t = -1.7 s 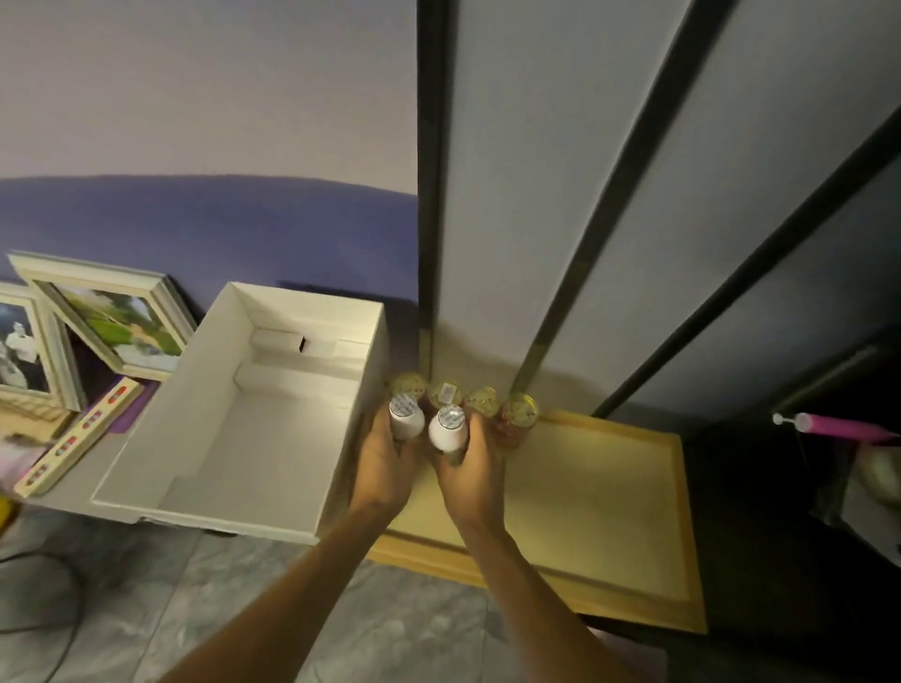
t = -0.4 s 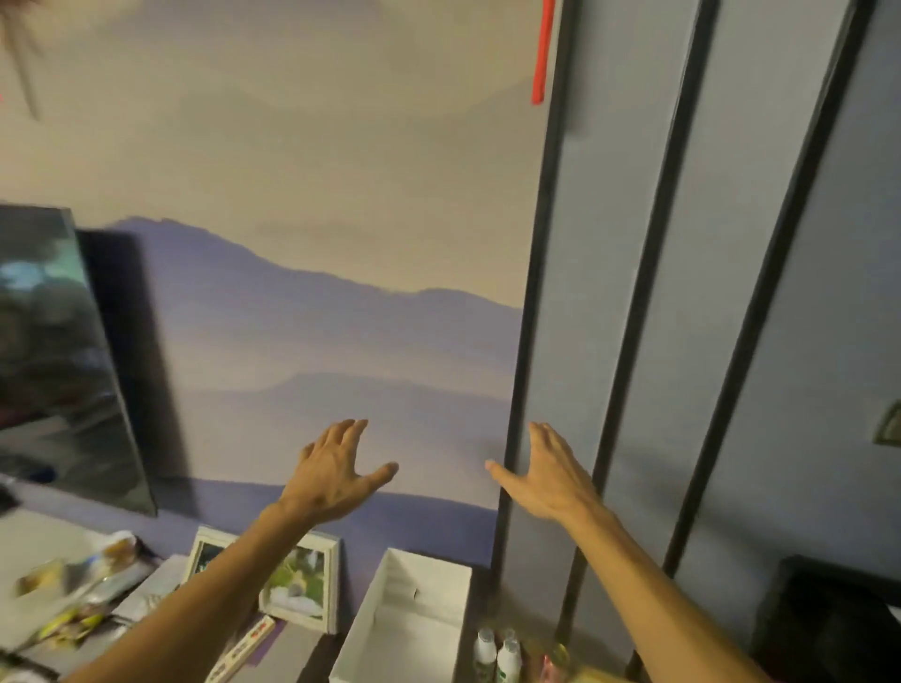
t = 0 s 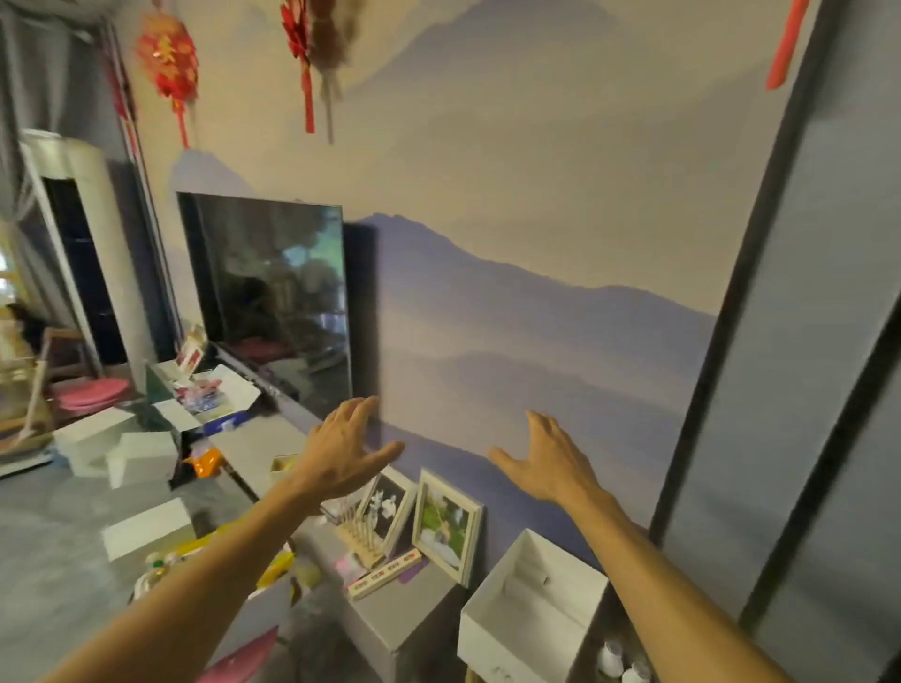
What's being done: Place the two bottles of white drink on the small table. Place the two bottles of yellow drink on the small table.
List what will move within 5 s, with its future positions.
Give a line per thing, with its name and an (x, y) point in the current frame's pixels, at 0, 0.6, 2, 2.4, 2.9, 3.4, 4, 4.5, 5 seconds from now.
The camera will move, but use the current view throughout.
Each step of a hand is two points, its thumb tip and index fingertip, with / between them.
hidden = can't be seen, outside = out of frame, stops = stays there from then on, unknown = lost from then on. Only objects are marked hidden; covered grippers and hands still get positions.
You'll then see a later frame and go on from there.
yellow drink bottle with green neck label: hidden (100, 565) (162, 600) (167, 599) (140, 551) (133, 399) (208, 371) (366, 488) (554, 570)
yellow drink bottle with red label: hidden (128, 560) (193, 595) (197, 590) (197, 532) (201, 395) (239, 370) (420, 531) (641, 639)
left hand: (405, 440)/(376, 394) (130, 477)/(91, 450) (179, 590)/(145, 583) (182, 588)/(156, 581) (160, 551)/(138, 526) (154, 414)/(134, 385) (240, 397)/(241, 359) (401, 526)/(409, 456) (575, 609)/(574, 537)
right hand: (490, 444)/(532, 404) (208, 466)/(255, 428) (177, 606)/(208, 587) (178, 597)/(206, 587) (175, 548)/(196, 530) (186, 418)/(212, 404) (252, 398)/(294, 384) (429, 555)/(485, 532) (602, 653)/(671, 645)

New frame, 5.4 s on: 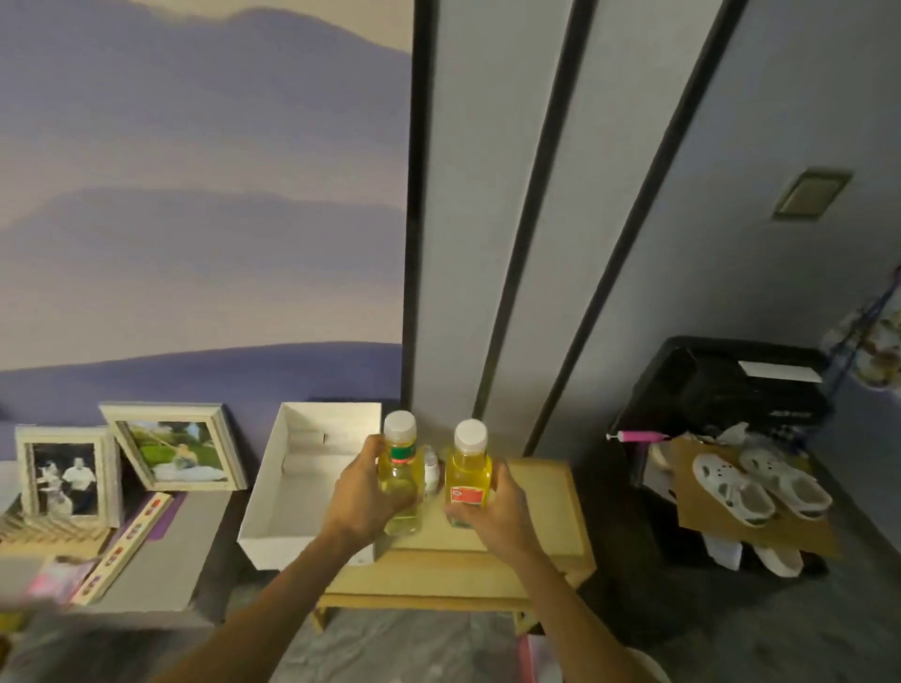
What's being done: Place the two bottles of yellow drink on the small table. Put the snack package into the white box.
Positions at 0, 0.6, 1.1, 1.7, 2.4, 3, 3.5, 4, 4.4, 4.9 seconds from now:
yellow drink bottle with green neck label: (400, 475) (404, 496) (405, 490) stops
yellow drink bottle with red label: (467, 475) (438, 503) (438, 494) stops
left hand: (423, 499)/(398, 446) (412, 513)/(401, 481) (423, 506)/(392, 464) (369, 356)/(320, 308) outside unknown
right hand: (441, 509)/(471, 468) (418, 531)/(443, 496) (424, 520)/(452, 473) (455, 362)/(498, 306) outside/(31, 275) outside outside outside outside outside

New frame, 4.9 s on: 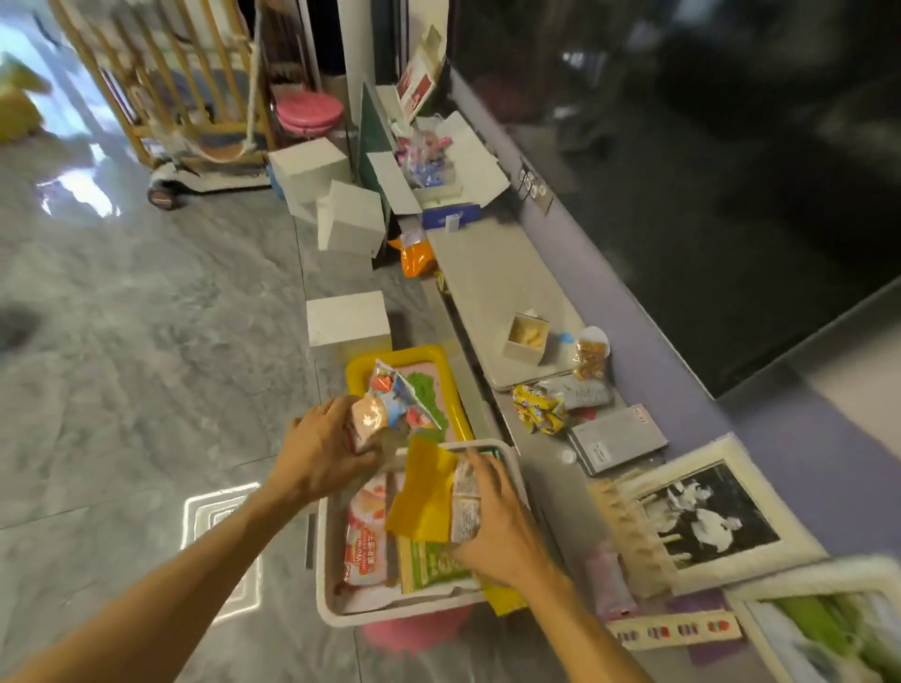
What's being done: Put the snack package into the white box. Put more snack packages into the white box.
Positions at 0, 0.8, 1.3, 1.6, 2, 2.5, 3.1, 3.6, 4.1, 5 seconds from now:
white, red and blue snack packet: (386, 407) outside hidden hidden outside outside outside stops
yellow and silver snack packet: (435, 493) hidden hidden hidden hidden outside outside stops
left hand: (382, 451)/(364, 407) outside unknown

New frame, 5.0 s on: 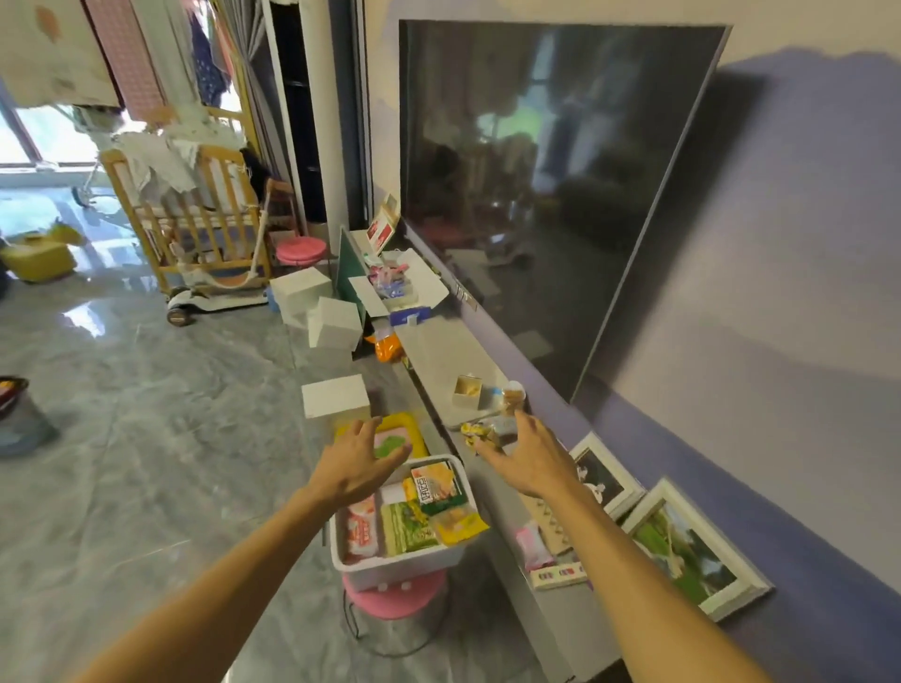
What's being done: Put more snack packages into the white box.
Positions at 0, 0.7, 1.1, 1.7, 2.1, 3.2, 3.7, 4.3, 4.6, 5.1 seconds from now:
green and orange cracker packet: (436, 484) (436, 484) (436, 485) (401, 407) (438, 345) outside outside outside outside outside
yellow and clear pastry packet: (458, 524) (458, 524) (448, 527) (455, 423) (513, 363) outside outside outside outside outside
left hand: (411, 442)/(382, 416) (442, 470)/(414, 481) (445, 494)/(420, 490) (395, 416)/(385, 391) (427, 353)/(426, 313) outside outside outside outside outside
right hand: (475, 438)/(517, 406) (451, 537)/(455, 497) (448, 537)/(447, 508) (449, 429)/(460, 419) (506, 372)/(527, 391) outside outside outside outside outside

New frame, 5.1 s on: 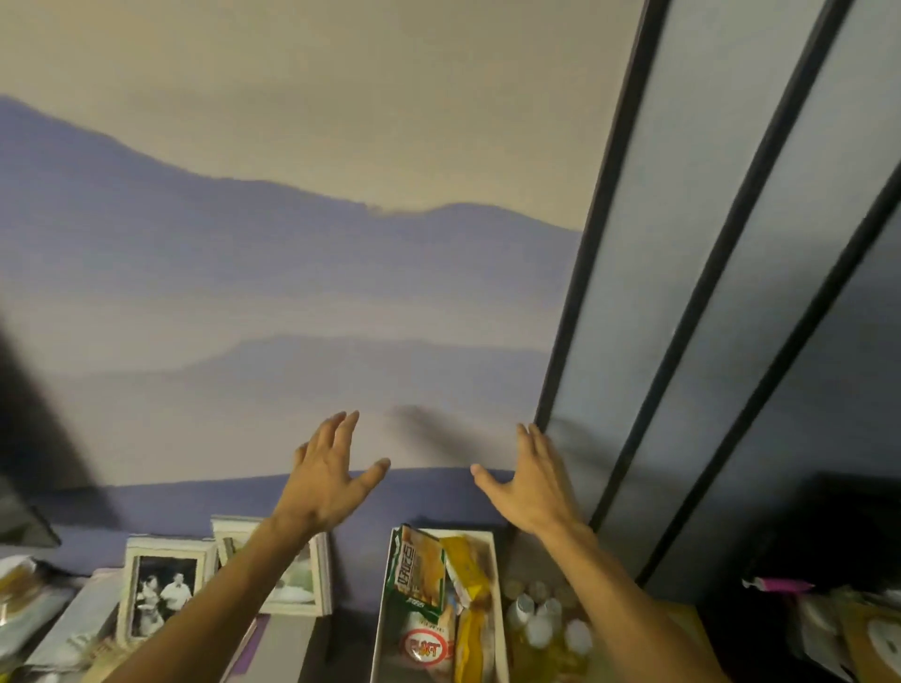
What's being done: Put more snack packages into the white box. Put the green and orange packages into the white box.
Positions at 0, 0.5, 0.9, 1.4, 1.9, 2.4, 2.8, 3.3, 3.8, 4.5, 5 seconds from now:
pink and white wafer packet: outside outside outside outside outside outside outside outside outside outside (101, 662)
small orange snack packet: outside outside outside outside outside outside outside outside outside outside (314, 619)
left hand: (384, 453)/(354, 409) (226, 566)/(154, 486) outside unknown
right hand: (473, 459)/(524, 417) (397, 495)/(449, 411) outside/(137, 492) outside outside outside outside outside outside outside (283, 650)/(358, 595)

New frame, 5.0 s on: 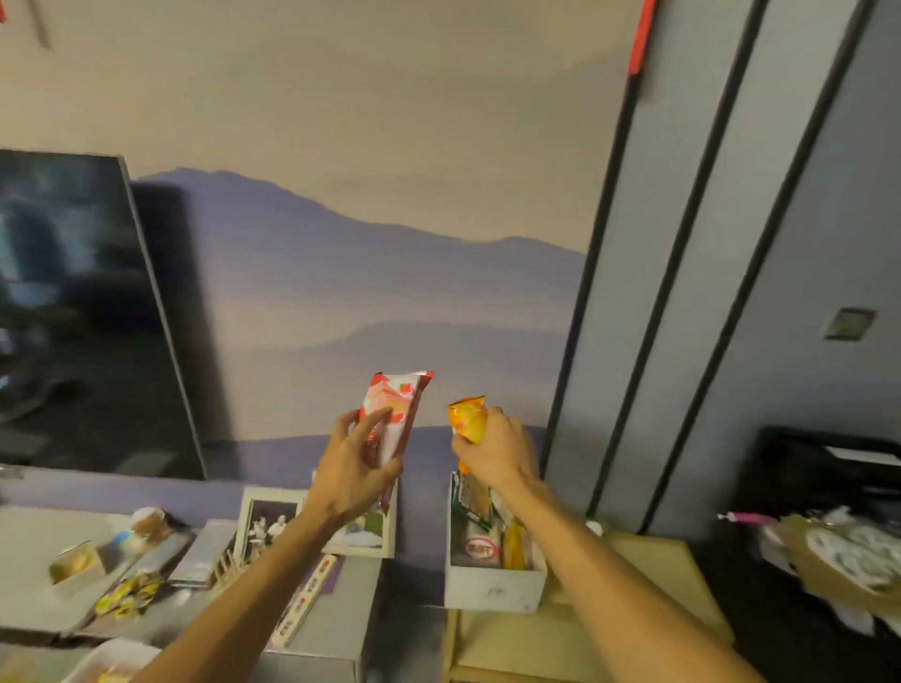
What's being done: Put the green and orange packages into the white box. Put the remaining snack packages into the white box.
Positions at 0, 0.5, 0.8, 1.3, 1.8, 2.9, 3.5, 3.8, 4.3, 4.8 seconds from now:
pink and white wafer packet: (391, 415) (492, 441) (484, 469) (480, 531) (490, 529) hidden hidden hidden hidden hidden
small orange snack packet: (467, 420) (550, 445) (525, 477) (510, 543) (518, 521) hidden hidden hidden hidden hidden
small orange snack packet: (110, 682) (110, 682) (110, 682) (110, 682) (110, 682) (110, 682) (110, 682) (110, 682) outside (87, 682)
left hand: (404, 458)/(386, 410) (506, 469)/(491, 435) (502, 486)/(485, 464) (492, 551)/(479, 526) (499, 513)/(477, 502) (162, 503)/(68, 488) outside outside outside outside
right hand: (455, 431)/(482, 419) (541, 453)/(560, 447) (513, 481)/(533, 474) (500, 544)/(522, 538) (505, 506)/(523, 509) (264, 458)/(285, 400) (26, 626)/(61, 559) (59, 669)/(87, 630) outside/(113, 667) outside/(92, 672)

